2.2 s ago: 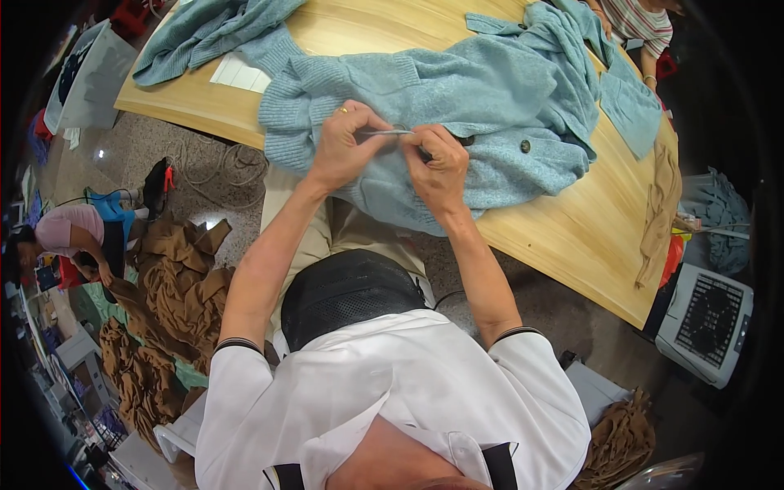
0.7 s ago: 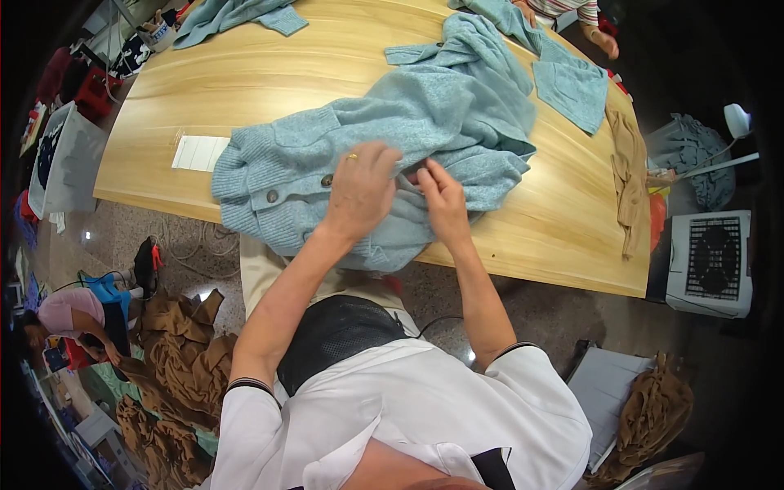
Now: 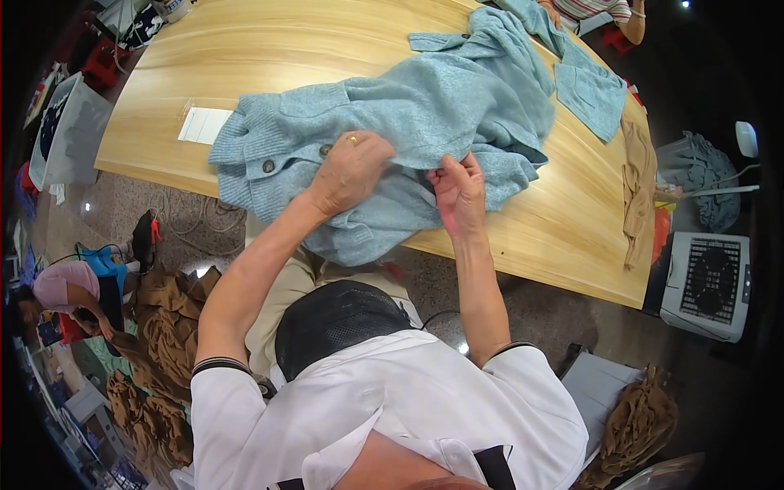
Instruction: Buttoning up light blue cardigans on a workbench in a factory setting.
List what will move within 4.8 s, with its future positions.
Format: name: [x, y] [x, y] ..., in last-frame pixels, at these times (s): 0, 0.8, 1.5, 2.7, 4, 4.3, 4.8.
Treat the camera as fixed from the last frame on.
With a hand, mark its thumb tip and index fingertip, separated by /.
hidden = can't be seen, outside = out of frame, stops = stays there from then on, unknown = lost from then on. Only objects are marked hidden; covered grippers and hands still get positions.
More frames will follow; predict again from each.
light blue knit cardigan: [382, 147] [394, 138] [398, 131] [387, 137] [394, 147] stops
left hand: [379, 163]/[389, 152] [377, 171]/[384, 158] [384, 157]/[386, 152] [388, 174]/[391, 161] [442, 161]/[455, 150] [435, 159]/[444, 152] [452, 164]/[458, 158]
right hand: [445, 157]/[445, 144] [398, 185]/[398, 175] [405, 178]/[401, 165] [400, 179]/[410, 180] [447, 182]/[453, 165] [457, 182]/[456, 167] [459, 186]/[457, 172]

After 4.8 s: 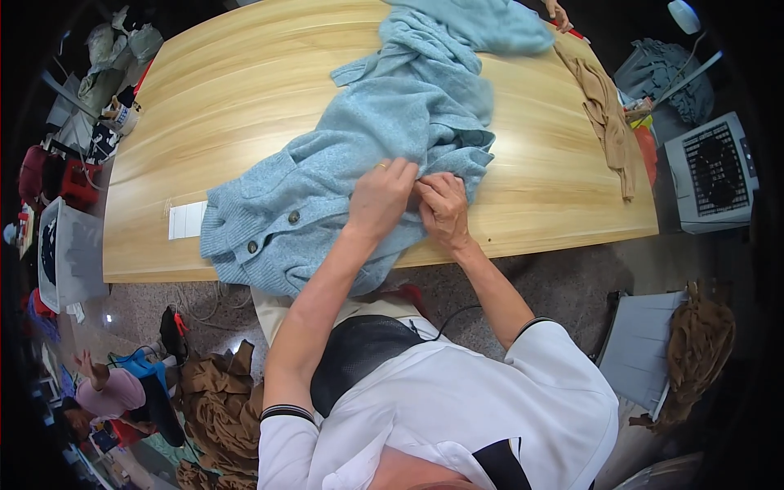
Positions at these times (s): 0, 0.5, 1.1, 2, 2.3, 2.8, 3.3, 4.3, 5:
light blue knit cardigan: [353, 181] [350, 181] [350, 177] [346, 179] [345, 179] [340, 185] [324, 193] [297, 289] [297, 270]
left hand: [407, 181]/[410, 173] [413, 177]/[408, 175] [411, 191]/[407, 190] [409, 201]/[409, 189] [405, 199]/[406, 194] [395, 217]/[401, 201] [339, 251]/[329, 232] [254, 417]/[218, 403] [243, 375]/[210, 357]
right hand: [422, 197]/[414, 185] [421, 195]/[420, 188] [420, 198]/[419, 193] [422, 195]/[424, 191] [421, 194]/[421, 186] [425, 201]/[418, 183] [432, 139]/[426, 123] [338, 339]/[301, 274] [403, 215]/[371, 196]

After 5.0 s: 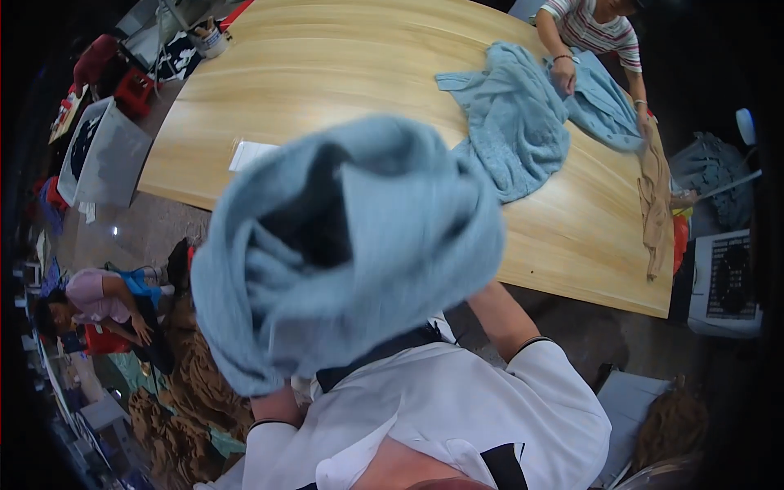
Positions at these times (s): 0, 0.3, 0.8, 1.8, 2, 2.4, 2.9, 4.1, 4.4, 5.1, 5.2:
light blue knit cardigan: [349, 245] [347, 200] [315, 175] [206, 122] [190, 161] [201, 143] [187, 164] stops
light blue knit cardigan: [514, 122] [514, 122] [514, 122] [497, 161] [504, 199] [521, 225] [537, 256] [471, 326] [443, 303] [399, 317] [396, 295]
left hand: [256, 331]/[225, 304] [262, 266]/[231, 238] [311, 254]/[298, 232] [122, 89]/[138, 71] [122, 67]/[118, 49] [207, 110]/[161, 90] [239, 123]/[241, 109] [434, 190]/[387, 131] [354, 232]/[338, 193] [288, 263]/[256, 253] [333, 312]/[292, 293]
right hand: [468, 223]/[438, 198] [436, 200]/[411, 186] [333, 247]/[327, 146] [500, 193]/[507, 180] [509, 236]/[518, 225] [528, 271]/[538, 261] [546, 277]/[555, 267] [404, 323]/[402, 300] [351, 263]/[357, 227] [473, 298]/[479, 275] [477, 280]/[477, 268]

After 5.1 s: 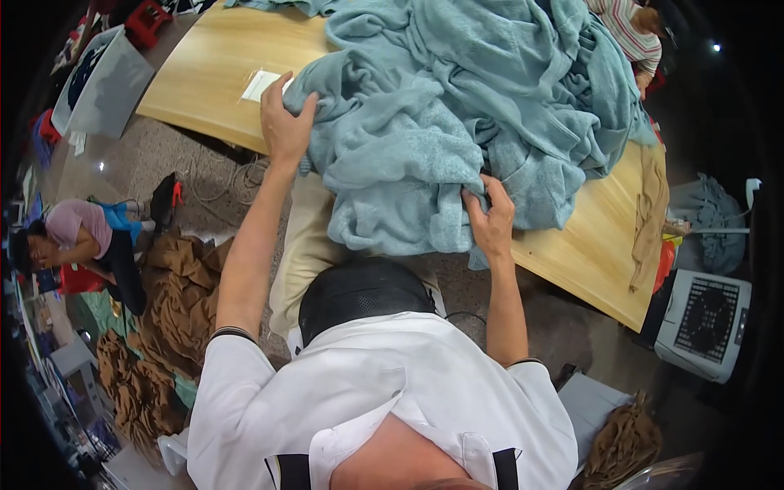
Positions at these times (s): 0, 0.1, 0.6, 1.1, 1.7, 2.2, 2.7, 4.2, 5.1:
light blue knit cardigan: [392, 159] [393, 158] [386, 97] outside [403, 123] [373, 122] [378, 132] [363, 124] [375, 121]
left hand: [311, 96]/[289, 79] [334, 134]/[307, 104] outside outside [353, 203]/[342, 183] [290, 181]/[280, 186] [227, 210]/[251, 206] [378, 169]/[357, 123] [298, 154]/[281, 122]
right hand: [463, 194]/[475, 176] [473, 171]/[474, 166] outside unknown

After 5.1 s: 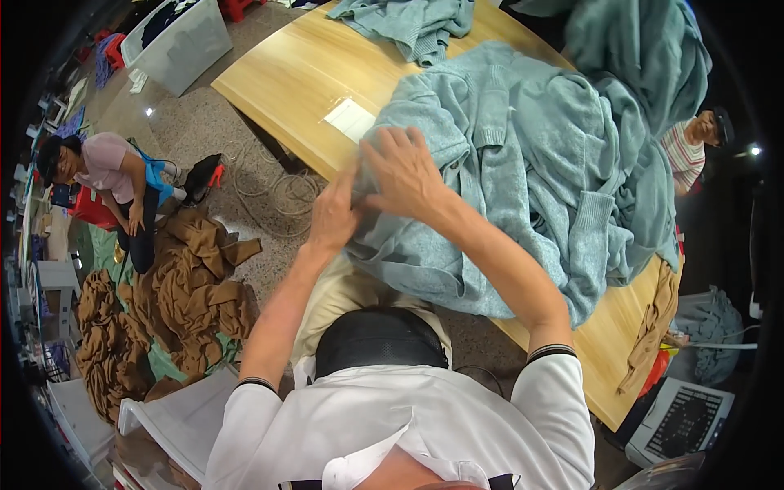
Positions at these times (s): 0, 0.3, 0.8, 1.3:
light blue knit cardigan: [441, 190] [425, 208] [405, 173] [397, 183]
left hand: [359, 195]/[353, 160] [312, 193]/[317, 166] [215, 114]/[214, 108] [388, 156]/[371, 140]
right hand: [381, 186]/[374, 152] [406, 114]/[408, 118] [583, 65]/[565, 62] [533, 112]/[526, 107]

